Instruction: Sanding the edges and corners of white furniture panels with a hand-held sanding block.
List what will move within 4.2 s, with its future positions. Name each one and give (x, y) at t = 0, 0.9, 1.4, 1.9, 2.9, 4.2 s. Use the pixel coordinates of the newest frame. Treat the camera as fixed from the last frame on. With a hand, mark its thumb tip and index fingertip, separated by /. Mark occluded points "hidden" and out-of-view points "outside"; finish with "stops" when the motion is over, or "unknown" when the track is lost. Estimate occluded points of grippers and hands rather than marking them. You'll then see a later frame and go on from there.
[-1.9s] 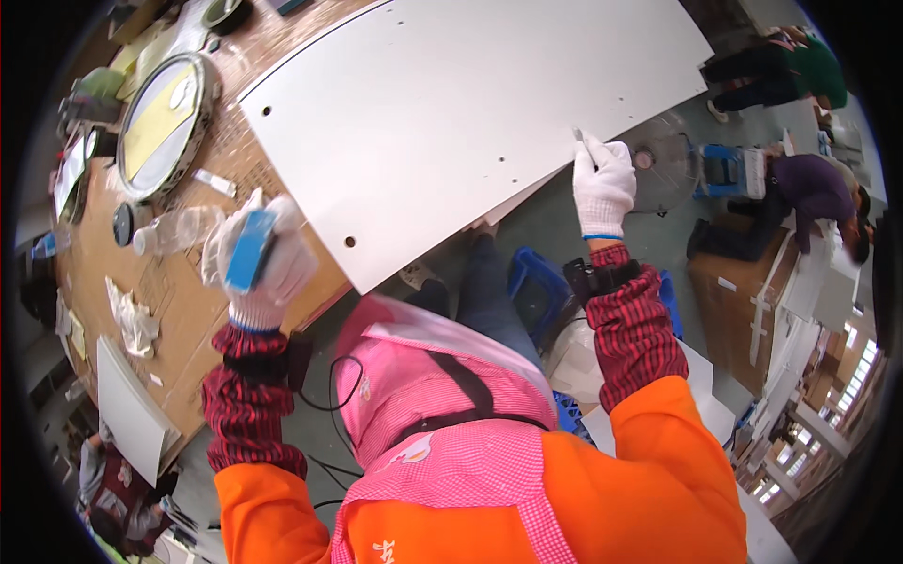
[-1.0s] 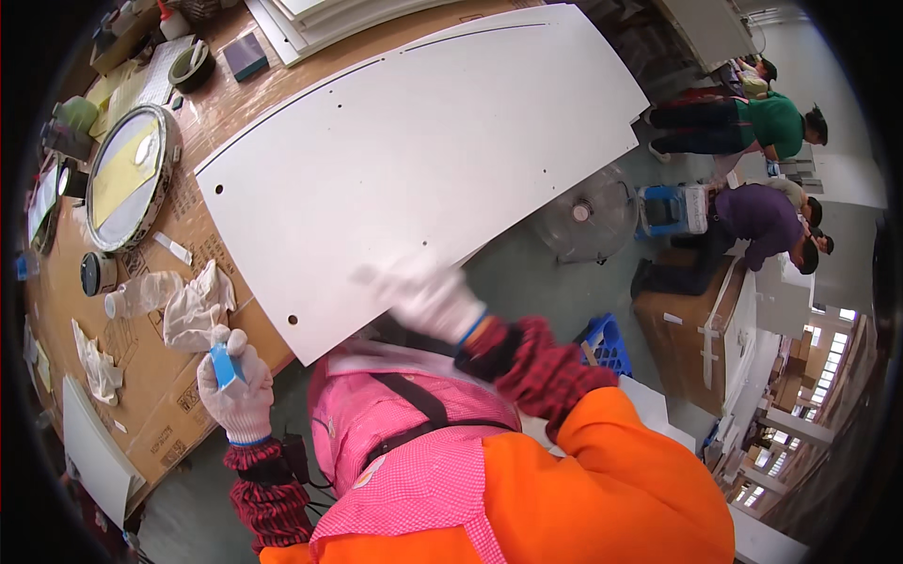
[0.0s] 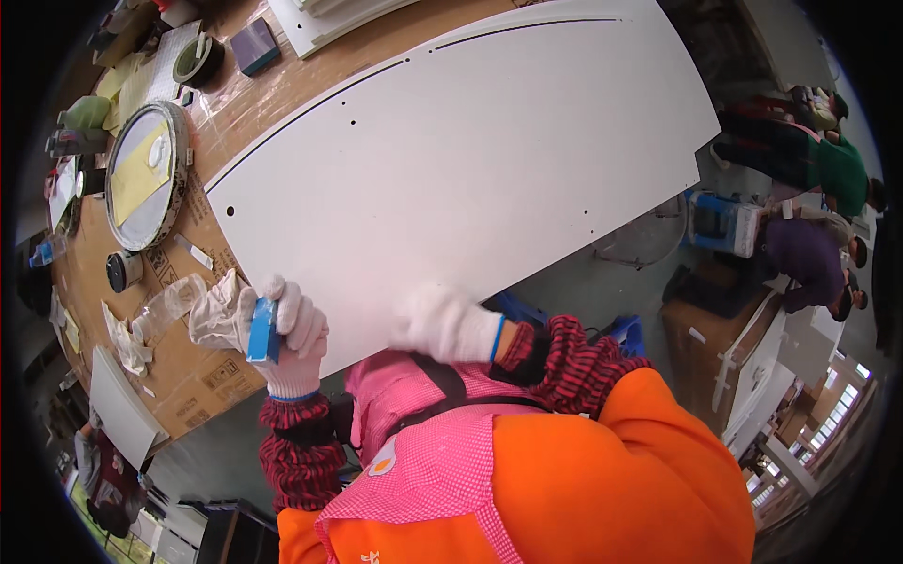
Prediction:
blue sanding block: (262, 330) (238, 352) (221, 382) (210, 382) (220, 330) (318, 270)
scraper blade with black handle: hidden hidden (358, 253) (370, 154) (275, 187) (473, 135)
white grooved furniture panel: (466, 169) (466, 169) (466, 169) (466, 169) (466, 169) (500, 152)
left hand: (246, 295)/(270, 302) (219, 311)/(243, 310) (200, 345)/(217, 348) (193, 358)/(205, 357) (203, 311)/(214, 309) (303, 239)/(328, 246)
right hand: (419, 308)/(409, 298) (410, 317)/(389, 308) (390, 256)/(380, 241) (371, 193)/(362, 175) (284, 214)/(275, 204) (540, 119)/(519, 89)

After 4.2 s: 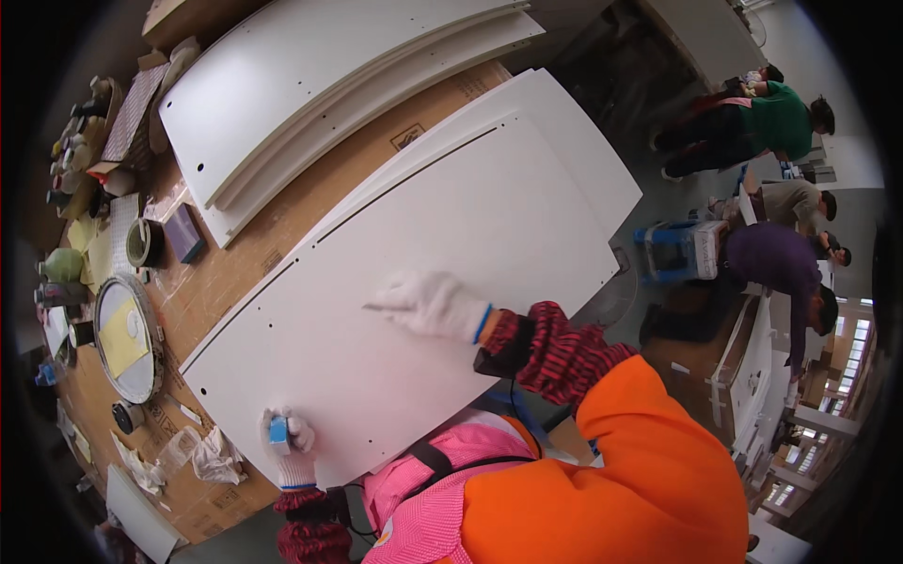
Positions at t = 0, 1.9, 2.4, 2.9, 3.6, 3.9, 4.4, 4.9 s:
blue sanding block: (279, 433) (324, 503) (237, 477) (231, 481) (232, 477) stops
scraper blade with black handle: (374, 306) (270, 302) (349, 233) (410, 210) (315, 287) (315, 283) (224, 410) (211, 388)
white grooved furniture panel: (409, 303) (385, 327) (374, 343) stops
left hand: (263, 409)/(283, 414) (304, 478)/(318, 455) (222, 461)/(233, 465) stops
right hand: (437, 268)/(406, 250) (289, 306)/(279, 288) (355, 242)/(362, 227) (409, 217)/(417, 220) (336, 286)/(340, 270) (333, 280)/(338, 268) (249, 414)/(240, 407) (222, 379)/(213, 364)

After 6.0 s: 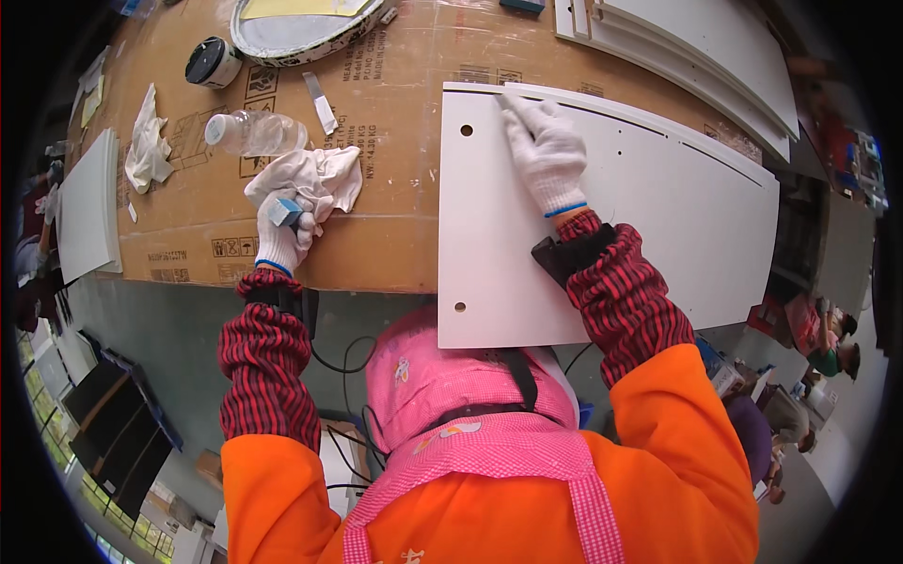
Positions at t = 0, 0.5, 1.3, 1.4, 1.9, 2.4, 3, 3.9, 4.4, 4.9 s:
blue sanding block: (285, 211) (284, 209) (280, 205) (279, 203) (307, 245) (448, 336) (437, 376) (431, 362) (399, 355) (429, 330)
scraper blade with black handle: (502, 102) (621, 135) (512, 311) (499, 321) (507, 284) (606, 251) stops
left hand: (287, 187)/(297, 202) (284, 190)/(295, 204) (286, 182)/(297, 195) (288, 181)/(298, 195) (299, 210)/(316, 217) (462, 312)/(454, 298) (418, 173)/(422, 129) (418, 175)/(419, 130) (417, 175)/(419, 130) (421, 179)/(421, 137)
right hand: (502, 145)/(485, 120) (595, 168)/(596, 144) (516, 336)/(498, 322) (511, 337)/(495, 323) (520, 306)/(513, 285) (443, 357)/(445, 310) (423, 365)/(453, 376) (416, 351)/(447, 362) (388, 347)/(419, 353) (425, 332)/(445, 321)

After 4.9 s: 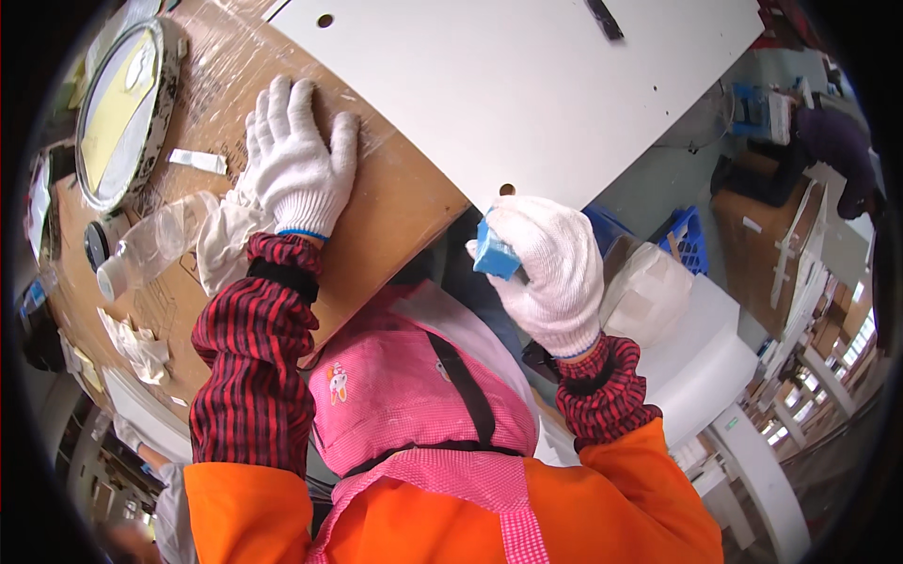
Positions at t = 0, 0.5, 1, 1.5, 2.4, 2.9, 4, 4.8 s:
blue sanding block: (494, 250) (488, 249) (436, 207) (383, 161) (558, 298) (549, 296) (622, 251) (743, 84)
left hand: (343, 115)/(301, 82) (346, 113)/(306, 78) (349, 116)/(307, 82) (351, 121)/(309, 84) (342, 116)/(302, 80) (335, 116)/(299, 77) (328, 116)/(291, 78) (285, 157)/(255, 119)
right hand: (492, 256)/(501, 223) (508, 253)/(484, 228) (460, 197)/(422, 173) (410, 137)/(359, 133) (559, 298)/(551, 277) (555, 298)/(563, 277) (597, 246)/(637, 229) (728, 76)/(740, 76)

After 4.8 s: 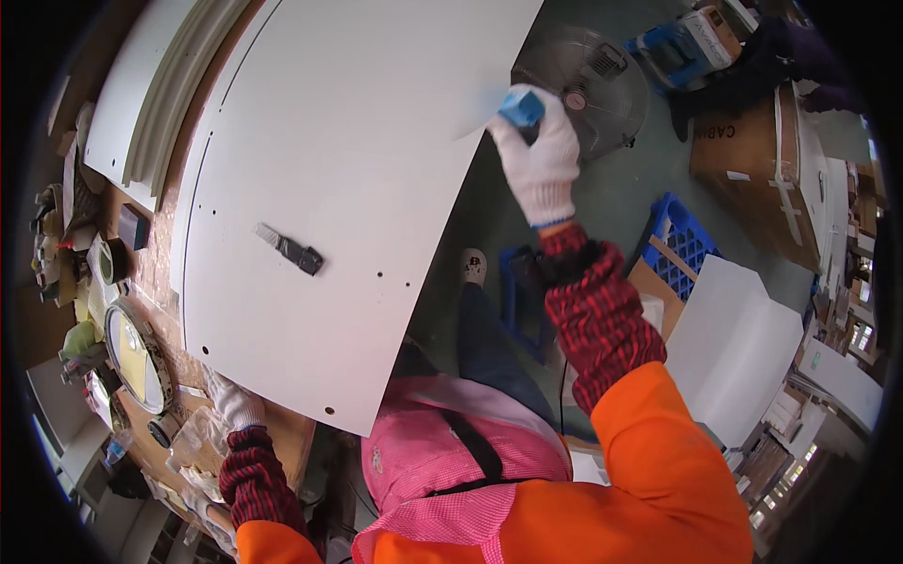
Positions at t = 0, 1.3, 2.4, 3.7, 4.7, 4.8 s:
blue sanding block: (521, 110) (480, 3) outside outside outside outside
left hand: (237, 371)/(211, 355) (228, 417)/(212, 406) outside outside (312, 57)/(319, 78) (311, 58)/(318, 78)
right hand: (490, 124)/(510, 105) outside outside outside outside outside

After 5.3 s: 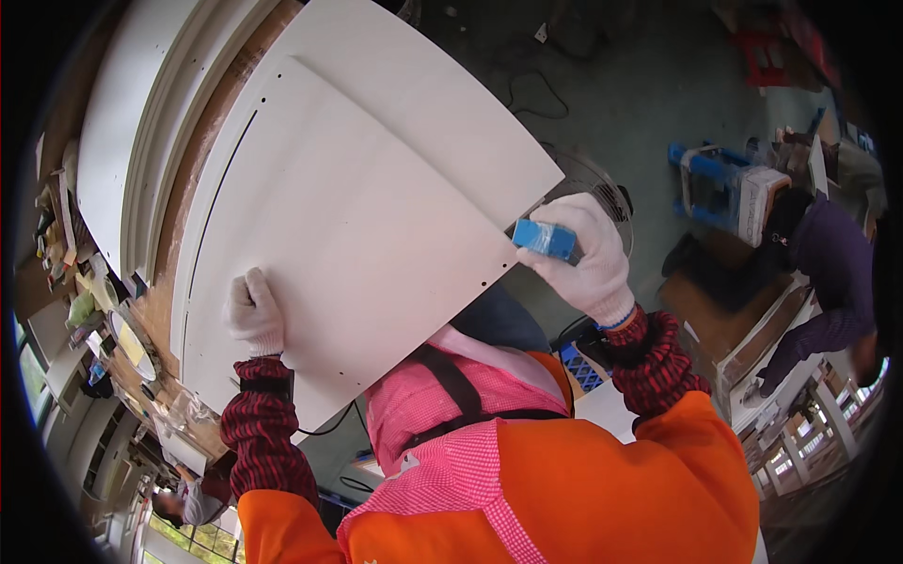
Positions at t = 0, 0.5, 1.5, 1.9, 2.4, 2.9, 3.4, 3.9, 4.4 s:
blue sanding block: (545, 238) (472, 186) (364, 78) (553, 283) (306, 19) (266, 59) (183, 260) (171, 356) (221, 392)
white grooved furniture panel: (339, 247) (339, 247) (339, 247) (339, 247) (339, 247) (339, 247) (339, 247) (291, 316) (317, 299)
left hand: (252, 270)/(260, 290) (257, 270)/(263, 290) (264, 270)/(268, 290) (262, 268)/(267, 285) (267, 264)/(270, 283) (280, 258)/(280, 275) (271, 333)/(272, 321) (258, 442)/(262, 434) (255, 414)/(254, 413)
right hand: (532, 252)/(544, 219) (483, 197)/(465, 170) (369, 99)/(365, 79) (555, 288)/(549, 259) (286, 38)/(332, 23) (260, 79)/(288, 47) (189, 278)/(191, 249) (178, 368)/(175, 348) (215, 396)/(227, 391)

